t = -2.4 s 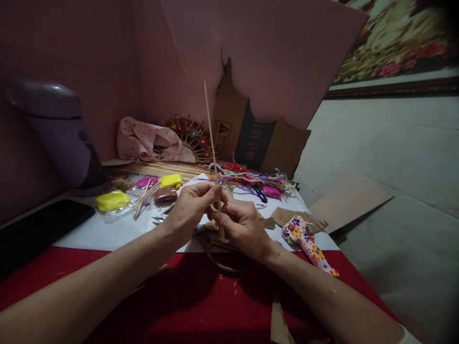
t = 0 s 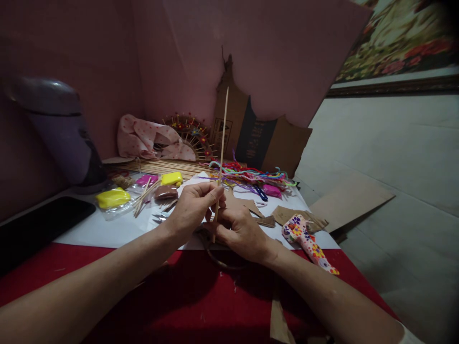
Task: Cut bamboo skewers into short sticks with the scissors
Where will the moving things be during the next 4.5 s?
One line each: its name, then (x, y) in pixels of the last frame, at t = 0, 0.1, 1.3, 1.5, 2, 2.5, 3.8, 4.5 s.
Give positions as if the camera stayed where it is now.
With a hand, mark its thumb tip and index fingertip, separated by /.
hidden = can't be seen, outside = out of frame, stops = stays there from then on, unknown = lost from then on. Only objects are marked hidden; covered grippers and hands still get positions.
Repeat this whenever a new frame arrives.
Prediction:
long bamboo skewer: (222, 162) (222, 163) (233, 179) (227, 170) (214, 169) (219, 130) (244, 133) (218, 157)
left hand: (228, 187)/(225, 203) (227, 187)/(224, 203) (234, 200)/(227, 213) (228, 191)/(224, 205) (223, 183)/(218, 197) (227, 191)/(225, 198) (236, 196)/(234, 203) (231, 186)/(225, 199)
right hand: (213, 225)/(214, 234) (213, 226)/(213, 234) (207, 233)/(210, 240) (209, 228)/(210, 237) (207, 222)/(216, 237) (219, 212)/(218, 217) (221, 217)/(221, 221) (215, 216)/(223, 225)

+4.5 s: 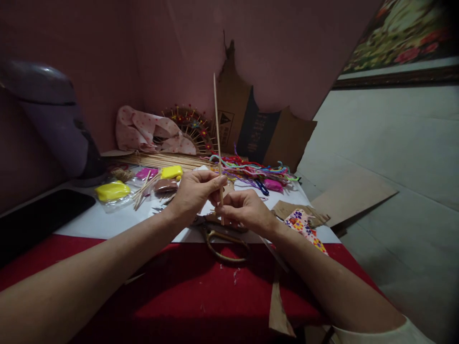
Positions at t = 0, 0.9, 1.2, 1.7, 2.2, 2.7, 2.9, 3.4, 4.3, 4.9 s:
gold-handled scissors: (213, 232) (213, 232) (213, 232) (213, 232) (211, 229) (221, 202) (223, 198) (225, 194) (229, 188) (228, 189)
long bamboo skewer: (219, 149) (220, 162) (224, 159) (209, 140) (209, 140) (193, 114) (190, 118) (211, 142) (221, 157) (221, 158)
left hand: (232, 179)/(226, 192) (229, 183)/(230, 190) (230, 183)/(232, 189) (218, 169)/(217, 176) (219, 166)/(215, 173) (199, 152)/(198, 158) (194, 150)/(193, 156) (201, 159)/(197, 169) (202, 170)/(198, 180) (201, 171)/(197, 181)
right hand: (215, 209)/(223, 219) (211, 214)/(222, 222) (209, 212)/(218, 220) (215, 228)/(221, 223) (222, 237)/(215, 228) (210, 212)/(210, 203) (220, 201)/(216, 204) unknown

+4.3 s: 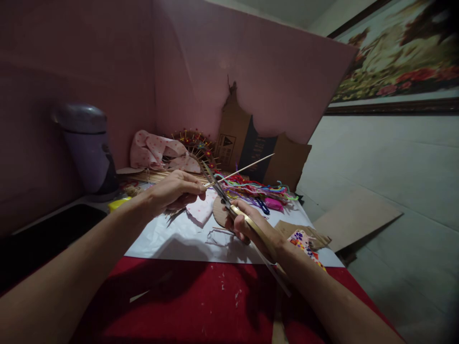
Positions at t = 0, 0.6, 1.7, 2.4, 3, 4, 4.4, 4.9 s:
right hand: (239, 216)/(226, 213) (238, 218)/(225, 213) (225, 218)/(228, 216) (222, 217)/(231, 216) (222, 221)/(225, 214) (224, 216)/(228, 215) (222, 221)/(225, 213) (219, 221)/(229, 219)

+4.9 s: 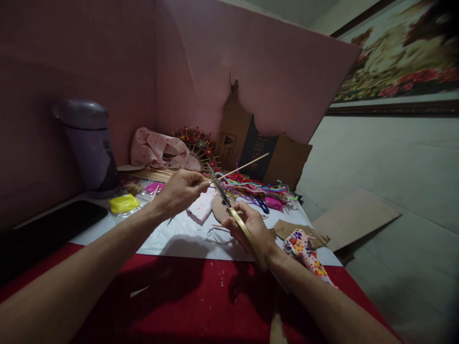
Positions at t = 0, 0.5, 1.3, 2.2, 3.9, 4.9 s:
long bamboo skewer: (223, 177) (228, 174) (236, 169) (225, 164) (274, 326) (251, 154)
right hand: (220, 218)/(229, 217) (242, 196)/(222, 217) (246, 194)/(219, 219) (248, 195)/(215, 217) (251, 192)/(224, 209) (241, 210)/(227, 221)

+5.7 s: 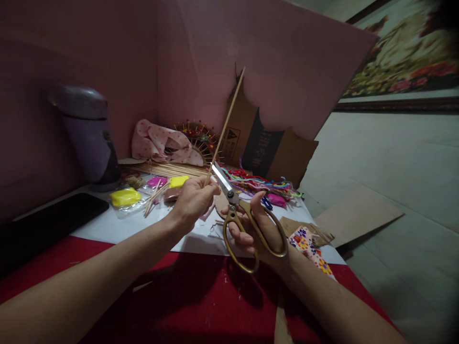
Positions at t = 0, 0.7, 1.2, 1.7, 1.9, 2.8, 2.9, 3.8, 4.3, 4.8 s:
gold-handled scissors: (237, 206) (237, 205) (238, 206) (239, 203) (240, 201) (237, 204) (237, 204) (238, 204) (240, 204) (219, 218)
long bamboo skewer: (224, 131) (238, 136) (250, 136) (232, 126) (229, 136) (221, 146) (223, 144) (220, 144) hidden hidden
left hand: (221, 190)/(217, 193) (231, 199)/(228, 200) (235, 202)/(230, 202) (221, 187)/(216, 195) (227, 190)/(222, 199) (228, 192)/(224, 199) (227, 194)/(224, 197) (228, 195)/(221, 200) outside outside
right hand: (259, 189)/(226, 216) (257, 190)/(224, 216) (258, 190)/(226, 223) (259, 189)/(226, 207) (261, 188)/(229, 204) (260, 192)/(231, 225) (260, 192)/(230, 223) (261, 192)/(235, 231) (245, 197)/(238, 213) (222, 233)/(223, 219)

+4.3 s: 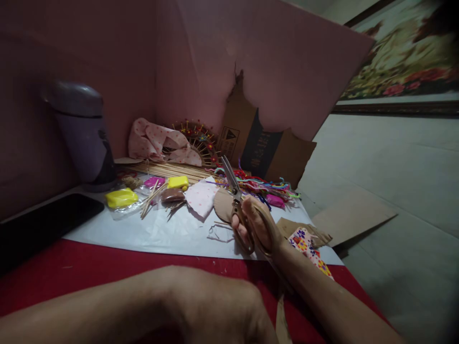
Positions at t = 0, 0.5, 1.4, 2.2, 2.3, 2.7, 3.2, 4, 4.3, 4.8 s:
gold-handled scissors: (240, 205) (219, 219) (215, 237) (228, 234) stops
long bamboo skewer: hidden hidden (261, 175) (241, 199) (241, 200) (238, 201) (238, 206) (247, 203) (242, 200) (237, 205)
short bamboo stick: hidden hidden hidden hidden hidden hidden hidden (227, 200) (231, 198) (195, 176)
left hand: outside outside (232, 197)/(234, 205) (227, 202)/(226, 209) (229, 202)/(225, 209) (233, 202)/(221, 206) (232, 206)/(221, 210) (234, 202)/(230, 212) (235, 200)/(229, 211) (189, 177)/(190, 181)
right hand: (246, 198)/(238, 214) (221, 235)/(223, 220) (221, 239)/(216, 228) (247, 202)/(244, 194) (245, 203)/(243, 197) (244, 205)/(241, 202) (244, 210)/(241, 214) (249, 201)/(248, 210) (243, 204)/(242, 211) (241, 210)/(236, 212)

